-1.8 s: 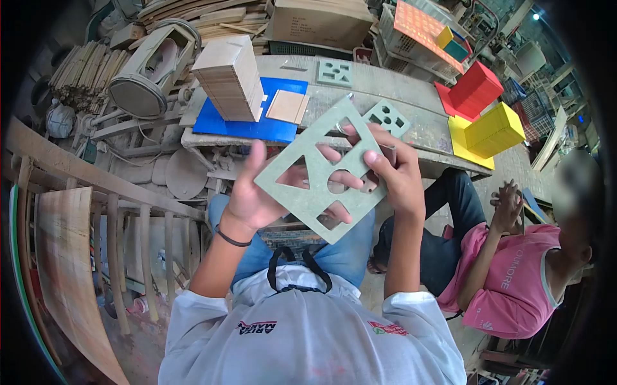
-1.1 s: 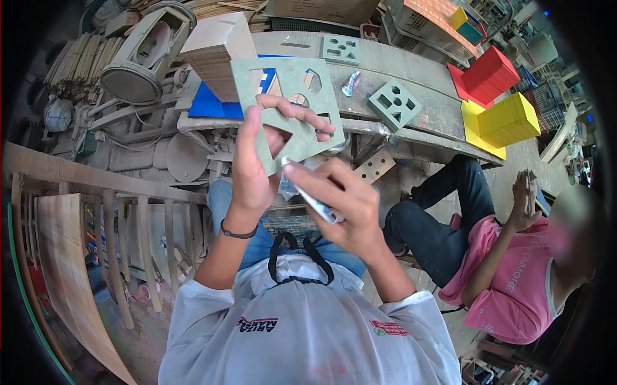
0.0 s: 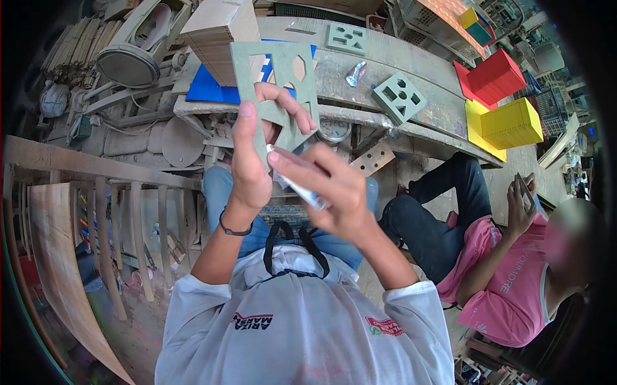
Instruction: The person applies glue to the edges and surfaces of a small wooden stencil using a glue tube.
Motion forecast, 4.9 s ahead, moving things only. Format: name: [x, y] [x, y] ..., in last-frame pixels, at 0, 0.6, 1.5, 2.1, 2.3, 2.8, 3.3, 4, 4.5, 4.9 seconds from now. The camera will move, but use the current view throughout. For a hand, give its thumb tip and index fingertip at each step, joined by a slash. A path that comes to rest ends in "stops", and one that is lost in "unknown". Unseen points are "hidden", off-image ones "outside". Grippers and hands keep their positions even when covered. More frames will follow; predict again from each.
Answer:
green wooden stencil with shape cutouts: [278, 98] [286, 95] [279, 108] [268, 88] [265, 86] [277, 89] [291, 114] [271, 155] [271, 177] [275, 174]
folded brown sandpaper: [301, 190] [300, 172] [325, 159] [341, 138] [340, 140] [350, 139] [318, 159] [274, 158] [298, 138] [316, 163]
left hand: [235, 101]/[286, 108] [236, 104]/[299, 107] [265, 108]/[277, 91] [262, 120]/[258, 99] [262, 122]/[259, 100] [291, 149]/[282, 101] [256, 129]/[283, 119] [244, 125]/[266, 122] [266, 136]/[276, 144] [269, 150]/[271, 161]
right hand: [313, 190]/[278, 157] [308, 173]/[282, 141] [318, 164]/[295, 135] [312, 140]/[313, 119] [309, 139]/[309, 114] [320, 139]/[323, 109] [297, 156]/[286, 132] [281, 164]/[266, 142] [299, 158]/[287, 145] [319, 179]/[292, 156]

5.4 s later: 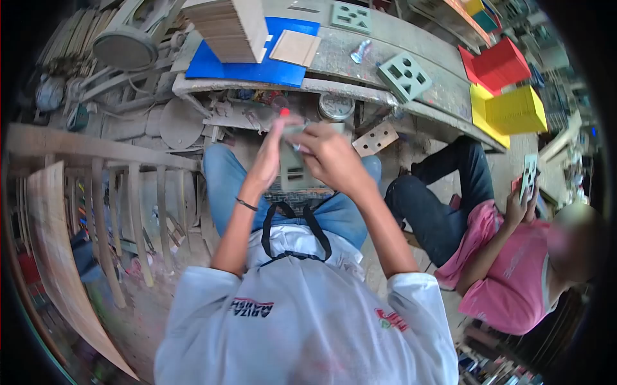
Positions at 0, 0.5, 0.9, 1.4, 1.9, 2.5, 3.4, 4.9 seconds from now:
green wooden stencil with shape cutouts: [294, 162] [242, 179] [246, 180] [249, 183] [245, 181] [240, 182] [295, 151] [222, 179]
folded brown sandpaper: [301, 147] [369, 152] [282, 167] [281, 166] [287, 166] [279, 169] [348, 178] [308, 205]
left hand: [282, 121]/[296, 127] [248, 121]/[261, 140] [268, 126]/[275, 138] [268, 142]/[283, 123] [274, 110]/[278, 127] [263, 104]/[264, 122] [222, 126]/[270, 120] [195, 195]/[206, 165]
right hand: [303, 157]/[297, 146] [362, 155]/[350, 142] [302, 174]/[269, 150] [301, 173]/[267, 149] [292, 173]/[272, 141] [266, 180]/[248, 163] [337, 163]/[326, 157] [306, 203]/[284, 182]

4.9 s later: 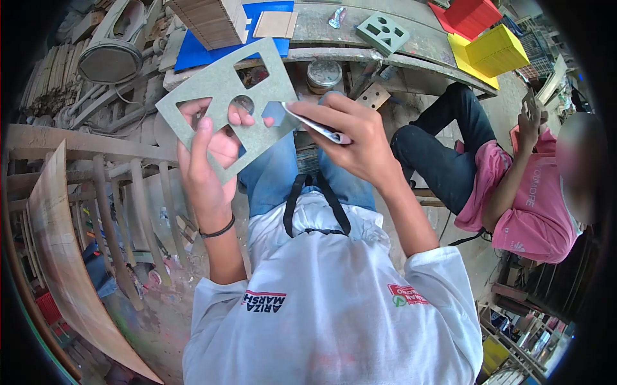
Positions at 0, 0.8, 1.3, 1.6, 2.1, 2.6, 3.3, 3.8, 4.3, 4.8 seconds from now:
green wooden stencil with shape cutouts: [231, 106] [234, 71] [236, 47] [245, 41] [252, 43] [273, 44] [265, 47] [280, 50] [277, 45] [283, 51]
folded brown sandpaper: [320, 127] [306, 98] [302, 84] [299, 80] [298, 68] [319, 46] [312, 71] [345, 54] [294, 82] [283, 92]
left hand: [205, 125]/[214, 96] [199, 78]/[209, 66] [206, 57]/[215, 44] [221, 55]/[224, 43] [240, 63]/[234, 50] [268, 77]/[261, 57] [243, 54]/[247, 46] [250, 52]/[256, 49] [247, 46]/[274, 39] [240, 44]/[281, 34]
right hand: [318, 130]/[293, 105] [312, 107]/[280, 83] [315, 92]/[275, 59] [298, 87]/[277, 58] [286, 69]/[277, 61] [309, 46]/[307, 49] [305, 73]/[293, 60] [320, 62]/[316, 44] [298, 90]/[285, 55] [283, 105]/[270, 71]

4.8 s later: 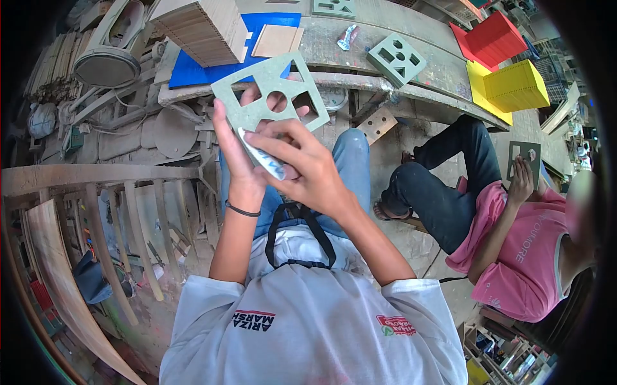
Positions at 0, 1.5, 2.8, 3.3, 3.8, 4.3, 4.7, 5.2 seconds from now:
green wooden stencil with shape cutouts: [270, 104] [246, 109] [274, 129] [291, 171] [280, 172] [295, 110] [295, 110] [258, 101]
folded brown sandpaper: [266, 161] [291, 170] [299, 174] [299, 173] [299, 172] [299, 172] [322, 165] [298, 170]
left hand: [217, 100]/[271, 77] [212, 151]/[239, 76] [233, 90]/[283, 91] [279, 111]/[307, 136] [277, 118]/[298, 143] [280, 96]/[304, 100] [296, 184]/[287, 104] [243, 175]/[260, 98]
right hand: [267, 171]/[251, 139] [284, 172]/[265, 151] [289, 178]/[273, 158] [309, 195]/[300, 179] [298, 201]/[274, 186] [296, 180]/[279, 159] [307, 171]/[300, 171] [281, 174]/[271, 165]

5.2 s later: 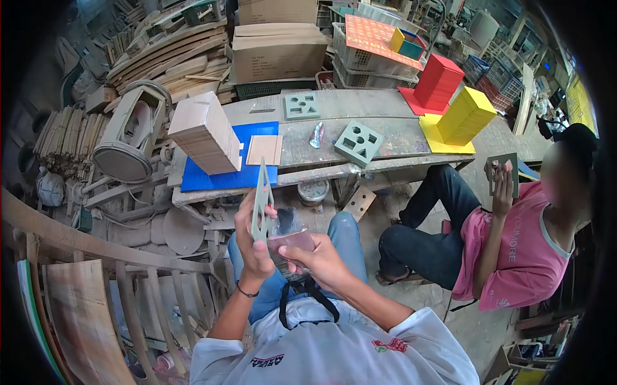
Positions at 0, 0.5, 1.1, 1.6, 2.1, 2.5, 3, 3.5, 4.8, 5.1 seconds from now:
green wooden stencil with shape cutouts: [261, 204] [274, 211] [292, 244] [264, 206] [268, 201] [264, 222] [276, 246] [283, 244] [286, 228] [290, 228]
folded brown sandpaper: [291, 244] [296, 249] hidden hidden [293, 237] [317, 224] [330, 171] [321, 47] [335, 216] [334, 219]
left hand: [259, 245]/[261, 202] [254, 210]/[273, 197] [269, 207]/[296, 216] [235, 184]/[266, 187] [277, 242]/[267, 202] [240, 218]/[259, 207] [248, 239]/[262, 235] [275, 257]/[266, 233] [274, 238]/[273, 232] [276, 239]/[276, 235]
right hand: [281, 248]/[274, 244] [294, 255]/[280, 245] [306, 259]/[292, 250] [288, 244]/[265, 234] [284, 241]/[276, 237] [314, 225]/[306, 210] [327, 173]/[325, 152] [318, 53]/[334, 21] [327, 218]/[326, 205] [327, 220]/[326, 206]

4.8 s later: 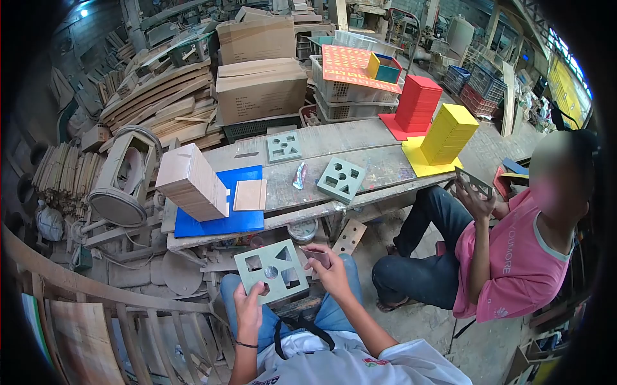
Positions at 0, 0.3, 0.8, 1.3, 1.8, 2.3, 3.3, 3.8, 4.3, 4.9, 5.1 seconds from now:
green wooden stencil with shape cutouts: [271, 272] [275, 273] [275, 274] [270, 274] [245, 277] [250, 275] [253, 281] [224, 271] [220, 258] [204, 266] [204, 265]
folded brown sandpaper: [317, 258] [317, 261] [316, 269] [302, 272] [277, 286] [297, 274] [303, 261] [273, 238] [262, 274] [248, 282] [254, 280]
left hand: [260, 283]/[259, 276] [262, 283]/[262, 279] [263, 284]/[263, 277] [261, 283]/[259, 277] [264, 287]/[263, 279] [267, 290]/[285, 287] [220, 290]/[275, 262] [185, 306]/[233, 243] [180, 279]/[221, 242] [166, 295]/[209, 241] [185, 307]/[208, 236]
right hand: [310, 260]/[308, 248] [310, 262]/[309, 248] [308, 270]/[302, 259] [289, 281]/[287, 264] [269, 296]/[262, 277] [285, 281]/[284, 265] [288, 268]/[284, 261] [257, 243]/[254, 231] [279, 275]/[244, 267] [259, 286]/[230, 273] [245, 286]/[230, 269]

